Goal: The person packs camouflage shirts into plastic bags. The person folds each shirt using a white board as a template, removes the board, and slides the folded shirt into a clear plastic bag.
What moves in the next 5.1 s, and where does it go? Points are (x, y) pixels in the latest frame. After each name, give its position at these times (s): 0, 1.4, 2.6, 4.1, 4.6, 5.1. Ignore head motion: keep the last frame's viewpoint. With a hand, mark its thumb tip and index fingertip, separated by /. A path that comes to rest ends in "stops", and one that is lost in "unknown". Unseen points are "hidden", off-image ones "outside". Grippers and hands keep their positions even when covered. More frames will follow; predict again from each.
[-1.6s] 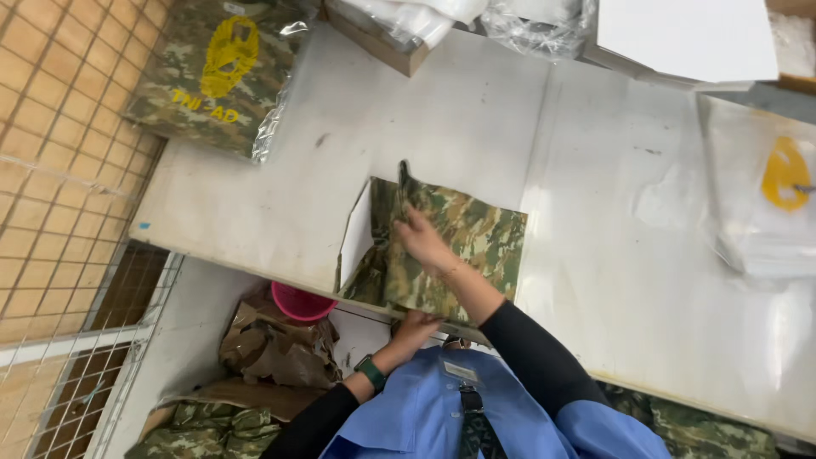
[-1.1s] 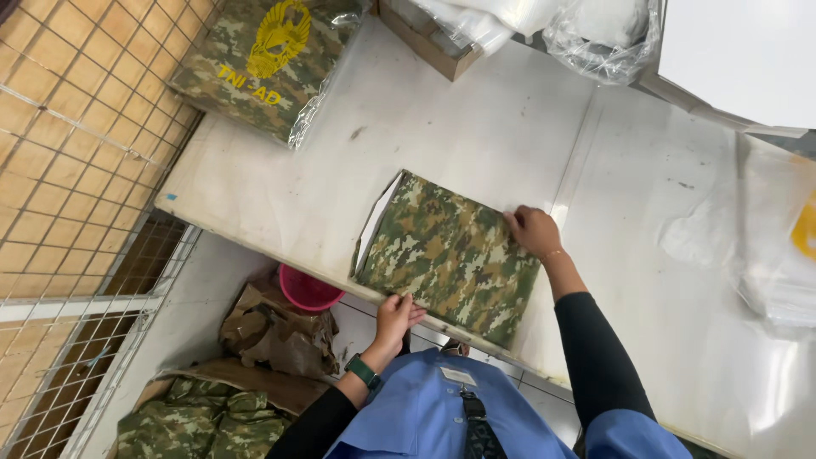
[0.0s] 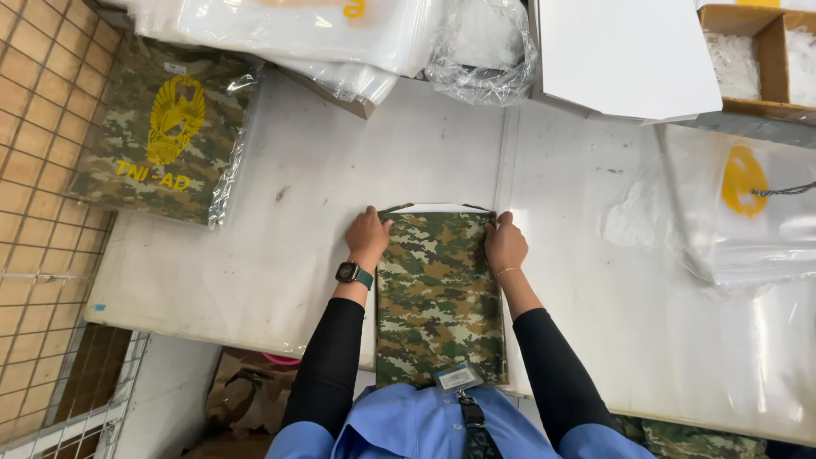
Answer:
white template board: (436, 208) (455, 199) stops
clear plastic bag with yellow emblem: (743, 198) (794, 194) (508, 261) (445, 299) (433, 299) (360, 268)
left hand: (391, 222)/(373, 216) (482, 276)/(494, 245) (466, 338)/(475, 311) (471, 355)/(448, 355) (449, 353)/(468, 340) (338, 309)/(348, 296)
right hand: (487, 226)/(500, 224) (796, 206)/(787, 206) (535, 309)/(531, 289) (460, 363)/(459, 376) (495, 320)/(500, 322) (447, 266)/(448, 249)

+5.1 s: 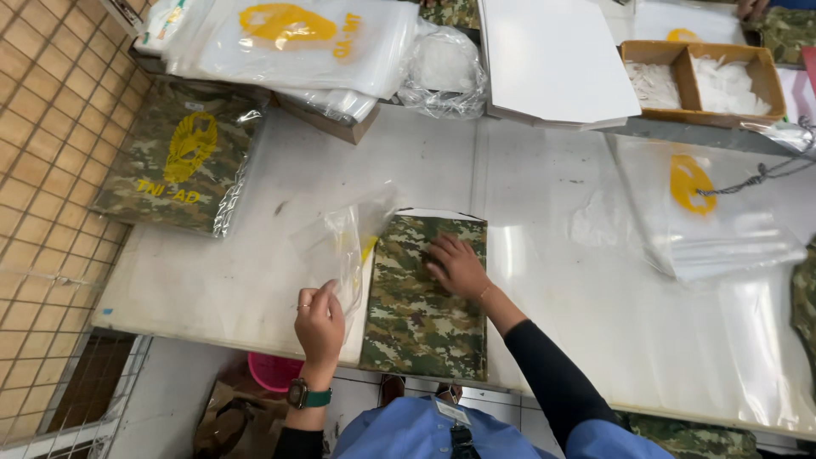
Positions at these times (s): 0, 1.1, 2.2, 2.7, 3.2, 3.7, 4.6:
camouflage shirt: (427, 296) (465, 320) (508, 345) (507, 304) (508, 301) (499, 292) (450, 311)
white template board: (437, 213) (552, 304) (606, 341) (598, 333) (582, 348) (569, 340) hidden
clear plastic bag with yellow emblem: (344, 249) (384, 211) (386, 213) (395, 207) (390, 209) (381, 220) (453, 236)
left hand: (327, 297)/(336, 285) (412, 280)/(427, 265) (422, 274)/(433, 263) (420, 293)/(430, 269) (408, 296)/(405, 294) (410, 309)/(409, 312) (390, 309)/(394, 310)
right hand: (427, 265)/(429, 251) (541, 317)/(548, 306) (605, 348)/(608, 334) (591, 340)/(608, 338) (441, 321)/(436, 306) (434, 295)/(432, 291) (514, 327)/(506, 311)

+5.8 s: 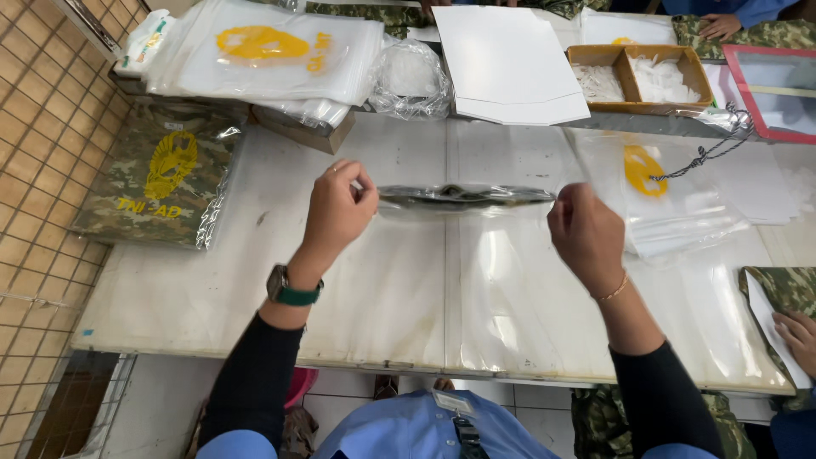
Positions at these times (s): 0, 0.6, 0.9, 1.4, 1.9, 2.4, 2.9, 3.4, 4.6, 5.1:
camouflage shirt: (462, 198) (433, 252) (445, 265) (425, 291) (411, 293) (193, 229) (165, 178) (175, 179) stops
clear plastic bag with yellow emblem: (462, 200) (437, 235) (445, 262) (424, 287) (411, 285) (197, 223) (169, 175) (177, 178) stops
left hand: (364, 193)/(367, 197) (340, 167)/(345, 189) (317, 287)/(332, 247) (350, 200)/(348, 185) (372, 315)/(350, 302) (139, 260)/(121, 250) (188, 170)/(176, 150) (180, 151)/(171, 136) (431, 327)/(444, 322) (457, 326)/(461, 321)
right hand: (559, 204)/(567, 199) (576, 189)/(564, 186) (572, 274)/(569, 275) (489, 190)/(487, 174) (464, 308)/(470, 295) (365, 279)/(365, 263) (380, 276)/(374, 263) (376, 275)/(368, 261) (661, 410)/(675, 411) (681, 420)/(672, 438)

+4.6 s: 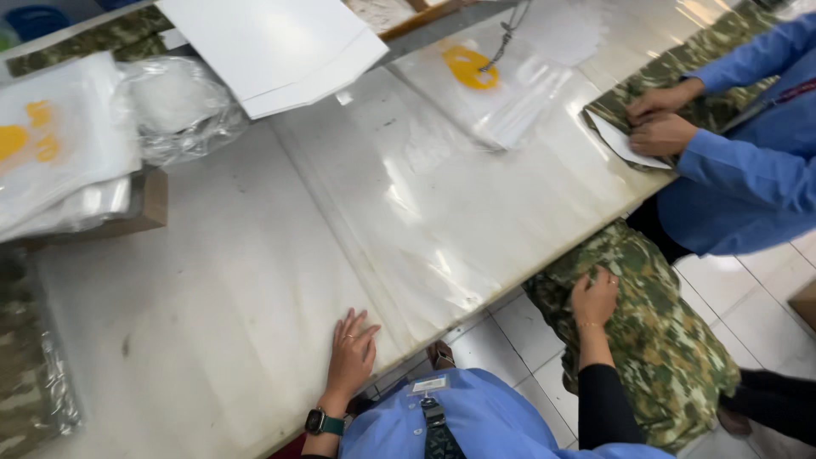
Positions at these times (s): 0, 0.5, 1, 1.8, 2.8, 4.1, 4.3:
camouflage shirt: (631, 325) (655, 317) (653, 313) (565, 273) (326, 327) (317, 282) (303, 279)
left hand: (371, 340)/(380, 327) (393, 322)/(395, 315) (394, 323)/(396, 315) (484, 322)/(484, 319) (260, 332)/(221, 308) (181, 254)/(140, 246) (223, 309)/(201, 290)
right hand: (587, 275)/(597, 268) (604, 269)/(606, 287) (692, 299)/(699, 305) (503, 346)/(487, 311) (378, 272)/(373, 239) (351, 171)/(357, 148) (337, 245)/(331, 222)

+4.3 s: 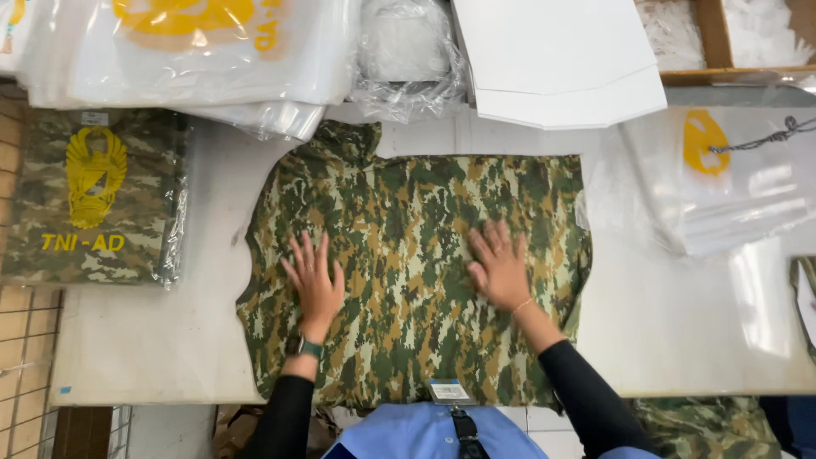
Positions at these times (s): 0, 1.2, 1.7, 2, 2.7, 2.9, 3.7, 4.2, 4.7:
white template board: (561, 54) (561, 54) (543, 21) (550, 22) (547, 30) (550, 130) (332, 363) (283, 338) (267, 354)
left hand: (334, 259)/(325, 231) (297, 368)/(264, 349) (298, 368)/(264, 347) (298, 368)/(264, 348) (295, 370)/(265, 346) (357, 369)/(357, 336) (270, 315)/(254, 305) (255, 346)/(239, 340) (244, 349)/(243, 349)
right hand: (468, 260)/(470, 230) (556, 174)/(552, 152) (559, 132)/(561, 78) (551, 134)/(550, 59) (563, 103)/(559, 91) (520, 167)/(516, 185) (449, 315)/(445, 306) (423, 294)/(429, 280) (421, 294)/(425, 279)

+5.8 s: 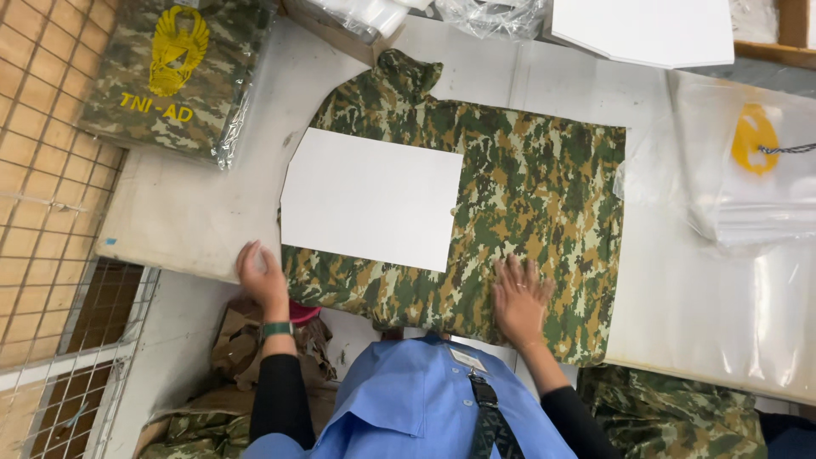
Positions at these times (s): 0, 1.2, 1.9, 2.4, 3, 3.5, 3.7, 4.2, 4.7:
camouflage shirt: (453, 219) (461, 190) (463, 200) (464, 235) (470, 237) (458, 260) stops
white template board: (370, 198) (370, 198) (362, 169) (299, 224) stops
left hand: (267, 250)/(260, 242) (398, 191)/(373, 175) (409, 211)/(406, 185) (409, 197)/(413, 180) (408, 112)/(400, 120) (329, 257)/(354, 263) (359, 234)/(374, 234) (421, 243)/(426, 236) (419, 245)/(425, 241)
right hand: (494, 284)/(498, 260) (607, 236)/(598, 236) (562, 249)/(580, 229) (528, 256)/(532, 232) (616, 197)/(618, 191) (612, 293)/(604, 280) (605, 295)/(604, 276) (616, 297)/(607, 272) (480, 216)/(486, 195)

